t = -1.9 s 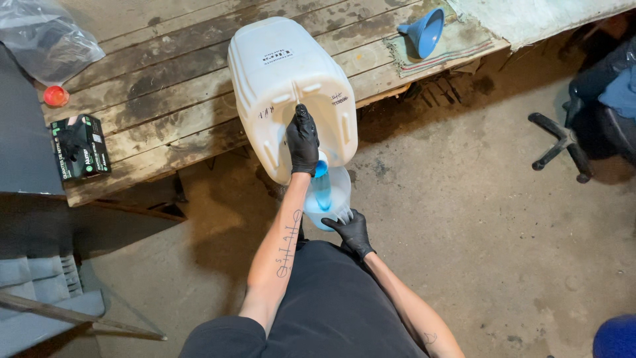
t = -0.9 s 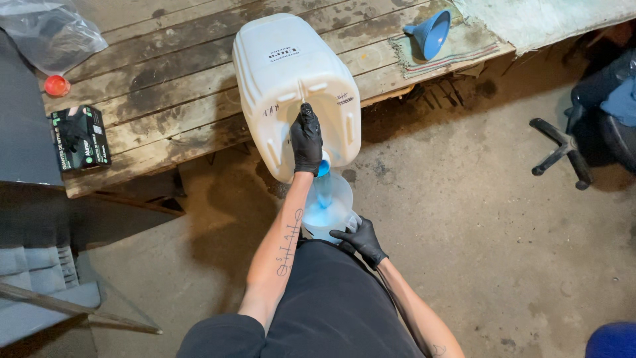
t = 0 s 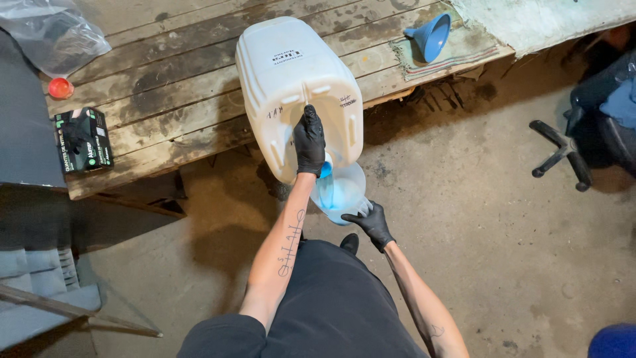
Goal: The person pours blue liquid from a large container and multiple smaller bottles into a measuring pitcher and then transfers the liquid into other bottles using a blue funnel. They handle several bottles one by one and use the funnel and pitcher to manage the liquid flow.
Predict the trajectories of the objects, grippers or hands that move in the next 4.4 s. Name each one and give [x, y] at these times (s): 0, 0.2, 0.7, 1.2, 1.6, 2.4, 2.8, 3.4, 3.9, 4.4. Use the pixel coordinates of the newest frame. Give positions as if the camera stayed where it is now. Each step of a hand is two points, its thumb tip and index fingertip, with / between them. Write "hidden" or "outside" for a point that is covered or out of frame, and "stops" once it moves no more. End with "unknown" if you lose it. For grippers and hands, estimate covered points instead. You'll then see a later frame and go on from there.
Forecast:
translucent measuring pitcher: [339, 193] [342, 198] [328, 207] [324, 196] [339, 199] [328, 202] [337, 196] [332, 212] [325, 204] [340, 198]
left hand: [311, 112]/[325, 122] [311, 113]/[325, 123] [310, 114]/[325, 127] [309, 115]/[322, 125] [312, 116]/[326, 126] [314, 124]/[325, 132] [315, 127]/[323, 130] [313, 126]/[326, 134] [313, 128]/[325, 138] [314, 129]/[323, 131]
right hand: [336, 215]/[351, 210] [346, 225]/[358, 213] [330, 231]/[335, 210] [316, 216]/[333, 213] [347, 226]/[356, 211] [323, 222]/[333, 209] [336, 220]/[346, 207] [340, 243]/[345, 222] [317, 226]/[329, 218] [344, 226]/[353, 211]

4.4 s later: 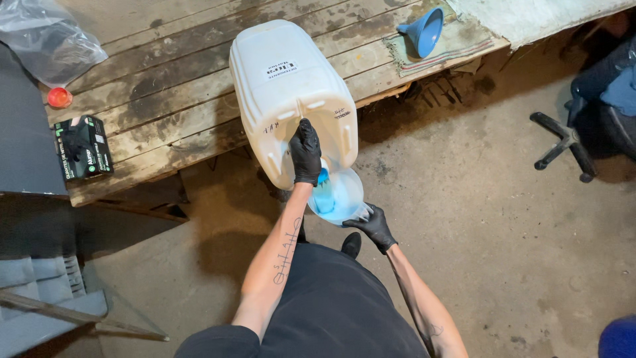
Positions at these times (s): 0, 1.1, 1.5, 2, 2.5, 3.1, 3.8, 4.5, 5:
large white plastic jerrycan: [293, 101] [294, 101] [295, 103] [295, 105] [301, 106] [306, 110] [310, 97] [269, 44] [252, 24]
translucent measuring pitcher: [336, 196] [326, 202] [325, 203] [325, 204] [326, 202] [327, 203] [339, 197] [415, 182] [487, 144]
left hand: [308, 127]/[317, 130] [309, 130]/[318, 133] [309, 132]/[321, 140] [308, 135]/[320, 149] [306, 134]/[317, 155] [307, 138]/[318, 161] [302, 96]/[312, 123] outside/[263, 16] outside
right hand: [341, 224]/[349, 208] [327, 230]/[334, 213] [328, 227]/[334, 210] [328, 230]/[336, 215] [330, 229]/[339, 215] [331, 230]/[341, 217] [345, 231]/[356, 217] [420, 220]/[432, 213] [482, 184]/[495, 176]

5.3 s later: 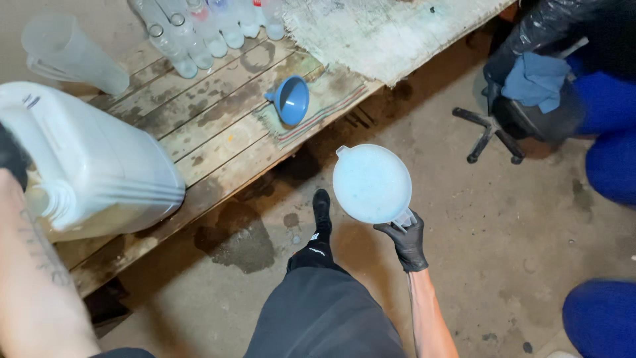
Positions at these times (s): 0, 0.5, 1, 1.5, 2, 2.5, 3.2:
large white plastic jerrycan: [69, 163] [82, 152] stops
translucent measuring pitcher: [372, 184] [365, 88] [339, 63] [343, 65] [348, 59] stops
blue funnel: [290, 99] [290, 99] [290, 99] [290, 99] [273, 91] outside outside
right hand: [377, 223]/[392, 215] [377, 123]/[389, 110] [366, 83]/[369, 73] [369, 77]/[368, 69] [390, 43]/[374, 18] outside outside/[364, 3]

